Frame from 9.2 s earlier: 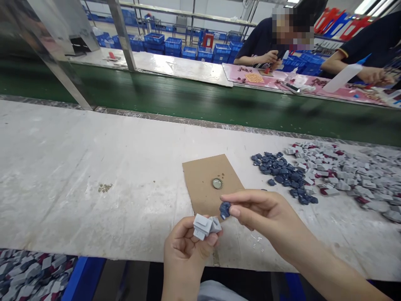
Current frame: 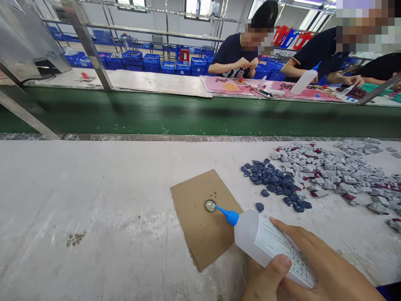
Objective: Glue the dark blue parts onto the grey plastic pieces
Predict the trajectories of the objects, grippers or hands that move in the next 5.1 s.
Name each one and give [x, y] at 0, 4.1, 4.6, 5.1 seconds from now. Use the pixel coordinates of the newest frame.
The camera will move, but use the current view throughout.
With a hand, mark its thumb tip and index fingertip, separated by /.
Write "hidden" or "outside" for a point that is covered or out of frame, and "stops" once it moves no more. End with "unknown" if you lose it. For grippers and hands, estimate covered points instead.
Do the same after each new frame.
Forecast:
grey plastic piece: hidden hidden [326, 187] outside
right hand: [277, 263]/[270, 221] [397, 207]/[380, 203] [329, 187]/[326, 185] [303, 279]/[288, 233]

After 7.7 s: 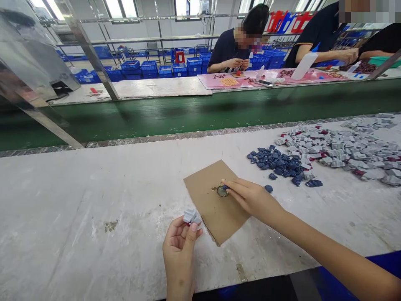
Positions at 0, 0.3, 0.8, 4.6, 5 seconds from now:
grey plastic piece: [191, 217] [192, 217] [205, 230] hidden hidden
dark blue plastic part: [226, 187] [221, 189] [220, 214] hidden hidden
grey plastic piece: hidden hidden hidden [364, 197] [290, 213]
left hand: [195, 220]/[189, 218] [195, 220]/[189, 219] [216, 232]/[206, 231] unknown
right hand: [231, 188]/[220, 183] [230, 189]/[219, 190] [227, 214]/[212, 207] [357, 196]/[363, 183] [280, 220]/[289, 197]

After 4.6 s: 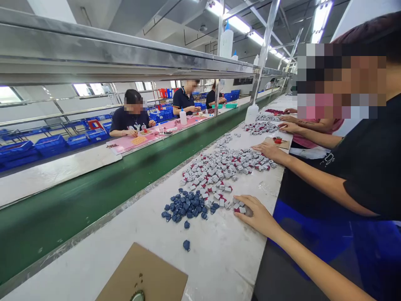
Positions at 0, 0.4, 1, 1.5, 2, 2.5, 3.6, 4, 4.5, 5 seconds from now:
grey plastic piece: [240, 207] outside outside outside outside outside outside outside hidden hidden
dark blue plastic part: [187, 245] [187, 245] [187, 245] [186, 244] [184, 243] [139, 300] outside outside hidden hidden
grey plastic piece: hidden hidden [213, 251] [207, 250] [201, 250] [196, 250] stops
right hand: [237, 210]/[235, 196] outside/[180, 282] [211, 244]/[208, 241] [185, 252]/[188, 243] [181, 251]/[178, 252] outside outside outside [202, 234]/[200, 217] [228, 212]/[227, 201]

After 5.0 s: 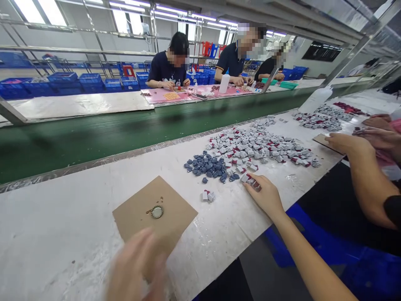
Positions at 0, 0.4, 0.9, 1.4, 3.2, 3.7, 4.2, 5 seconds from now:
grey plastic piece: [207, 196] [216, 201] [146, 258] [117, 267] hidden hidden hidden hidden
dark blue plastic part: [234, 177] [232, 178] [203, 189] [155, 213] hidden hidden hidden hidden
grey plastic piece: [249, 181] [246, 181] [242, 182] [242, 182] [246, 179] [221, 203] [185, 239] [184, 240]
left hand: [191, 227]/[183, 209] [217, 205]/[217, 201] [133, 262]/[146, 251] [108, 273]/[110, 274] unknown
right hand: [247, 182]/[248, 174] [232, 182]/[231, 178] [198, 195]/[197, 191] [156, 214]/[146, 214] [240, 182]/[241, 174] [196, 247]/[186, 232] [194, 243]/[188, 226] [198, 249]/[188, 252]

